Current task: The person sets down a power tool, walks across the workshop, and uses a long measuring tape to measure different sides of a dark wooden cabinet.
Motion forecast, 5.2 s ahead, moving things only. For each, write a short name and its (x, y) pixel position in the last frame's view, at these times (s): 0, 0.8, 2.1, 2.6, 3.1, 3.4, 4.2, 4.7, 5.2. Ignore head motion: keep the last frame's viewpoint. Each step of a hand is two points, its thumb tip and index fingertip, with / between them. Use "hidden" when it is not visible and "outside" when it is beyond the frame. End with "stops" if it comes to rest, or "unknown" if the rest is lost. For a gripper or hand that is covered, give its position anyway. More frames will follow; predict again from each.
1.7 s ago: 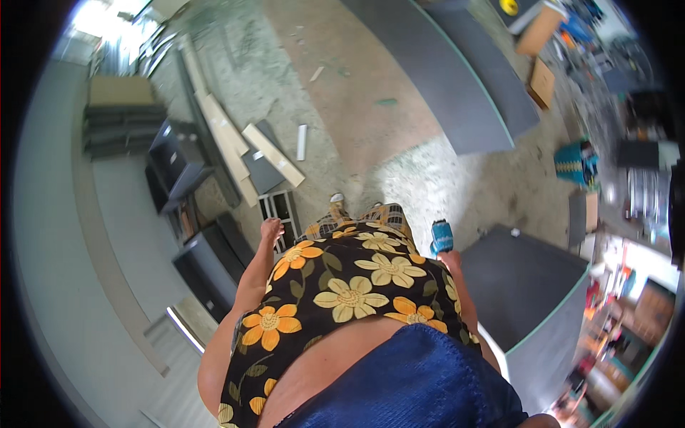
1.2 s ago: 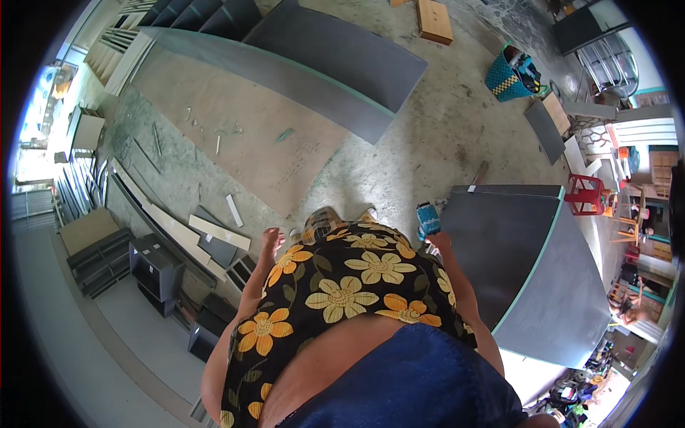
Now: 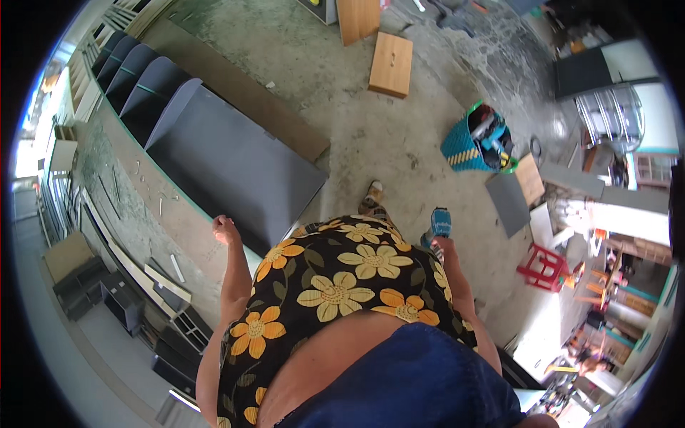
teal cordless trim router: (439, 229) (389, 55) outside outside outside outside hidden hidden hidden
left hand: (220, 218)/(224, 216) (251, 170)/(254, 171) (254, 66)/(256, 68) (243, 40)/(245, 41) (207, 31)/(211, 29) (193, 18)/(196, 18) unknown
right hand: (432, 245)/(434, 246) (393, 69)/(395, 71) outside outside outside outside outside outside outside

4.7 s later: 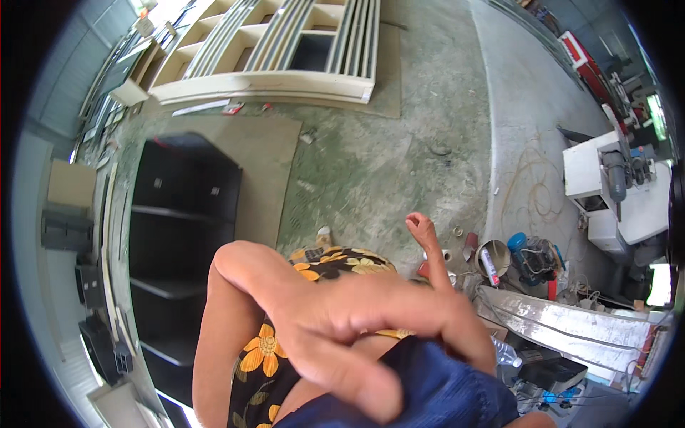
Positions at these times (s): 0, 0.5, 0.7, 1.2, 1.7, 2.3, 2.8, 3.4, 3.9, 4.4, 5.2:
left hand: (379, 409)/(463, 367) (470, 40)/(515, 66) (469, 22)/(484, 39) (373, 29)/(375, 31) (449, 34)/(449, 38) (462, 42)/(460, 44) (487, 37)/(485, 39) (515, 41)/(515, 42) (525, 44)/(524, 45) (543, 53)/(543, 54) (553, 60)/(552, 59)
right hand: (407, 222)/(407, 219) (452, 228)/(452, 234) (466, 203)/(467, 207) (471, 115)/(470, 118) (492, 125)/(492, 129) (520, 86)/(519, 88) (535, 91)/(534, 92) (558, 91)/(557, 92) (565, 80)/(564, 82) (577, 95)/(576, 96) (586, 100)/(586, 100)

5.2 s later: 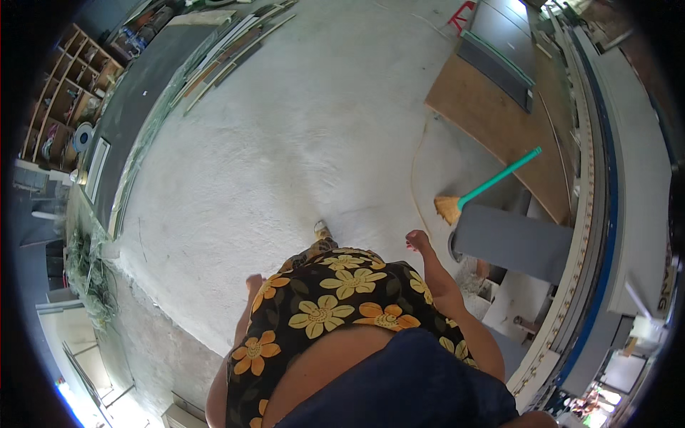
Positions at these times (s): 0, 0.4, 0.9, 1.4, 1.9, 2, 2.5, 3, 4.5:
left hand: (266, 278)/(263, 278) (265, 181)/(268, 183) (274, 143)/(279, 145) (251, 132)/(247, 136) (226, 42)/(225, 46) (226, 32)/(225, 36) (227, 36)/(228, 41) (218, 44)/(221, 49) (203, 104)/(207, 108)
right hand: (407, 236)/(407, 236) (413, 180)/(413, 183) (394, 93)/(394, 95) (330, 53)/(332, 55) (273, 12)/(274, 14) (264, 9)/(266, 10) (245, 16)/(250, 16) (247, 19)/(254, 17) (225, 49)/(231, 45)

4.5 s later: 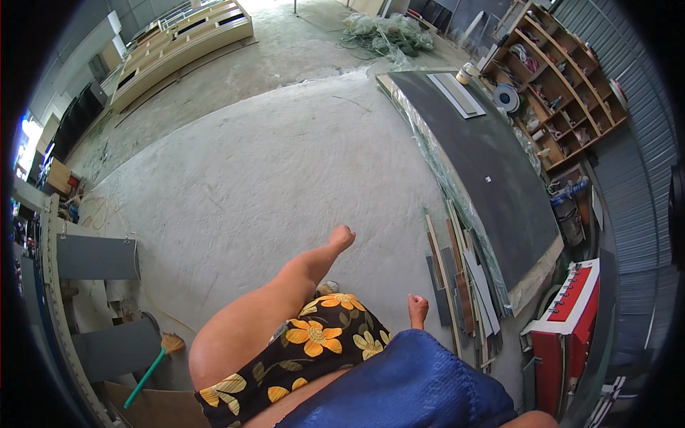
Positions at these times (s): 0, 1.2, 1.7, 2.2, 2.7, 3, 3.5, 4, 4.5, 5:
left hand: (353, 233)/(348, 235) (438, 336)/(432, 333) (459, 384)/(454, 382) (476, 416)/(472, 414) outside outside outside outside outside outside
right hand: (409, 295)/(413, 304) (430, 402)/(425, 405) outside outside outside outside outside outside outside outside

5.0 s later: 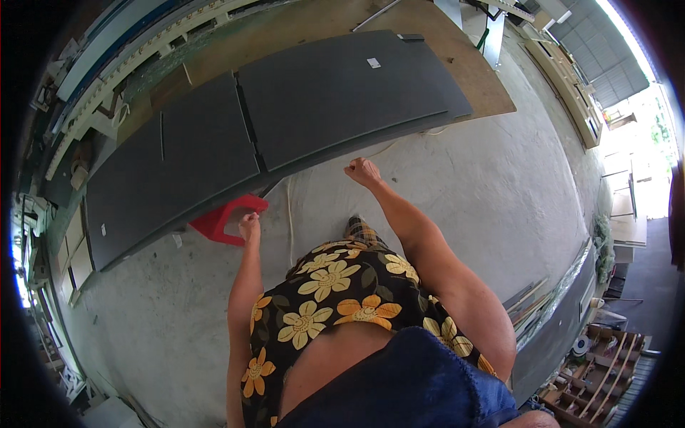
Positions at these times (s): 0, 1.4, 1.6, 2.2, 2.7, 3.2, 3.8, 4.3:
left hand: (255, 213)/(254, 217) (308, 140)/(302, 132) (311, 137)/(302, 127) (321, 132)/(291, 117) (329, 134)/(291, 119) (334, 137)/(296, 118) (339, 136)/(299, 119) (341, 130)/(301, 115)
right hand: (346, 168)/(355, 172) (393, 123)/(395, 127) (401, 121)/(403, 125) (388, 83)/(391, 89) (364, 39)/(369, 44) (342, 30)/(347, 29) (346, 38)/(355, 39) (366, 30)/(366, 31)

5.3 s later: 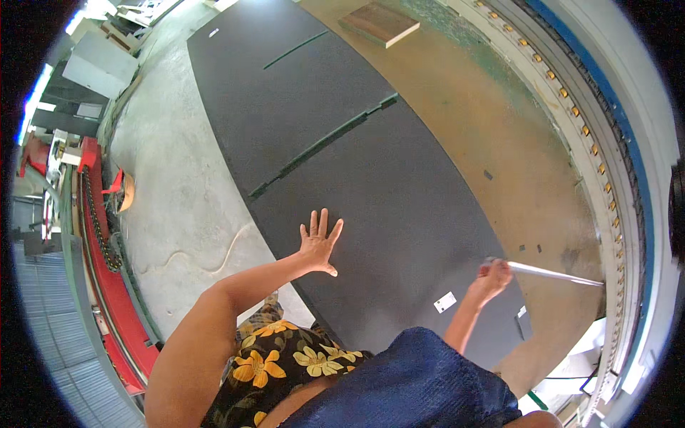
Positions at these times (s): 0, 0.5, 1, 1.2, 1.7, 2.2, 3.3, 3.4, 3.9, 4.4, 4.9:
long metal measuring ruler: (546, 274) (421, 295) (358, 239) (324, 239) (299, 346) (317, 334) (326, 404) (321, 412) outside outside outside
left hand: (333, 274)/(340, 220) (345, 279)/(344, 275) (279, 267)/(282, 268) (253, 261)/(256, 259) (213, 270)/(212, 265) (206, 272)/(204, 264) (270, 287)/(273, 276) (283, 308)/(286, 298) (342, 423)/(348, 418) outside outside
right hand: (498, 262)/(503, 262) (313, 303)/(320, 302) (258, 306)/(263, 294) (274, 318)/(279, 312) (382, 380)/(382, 367) (407, 383)/(404, 374) outside outside outside outside outside

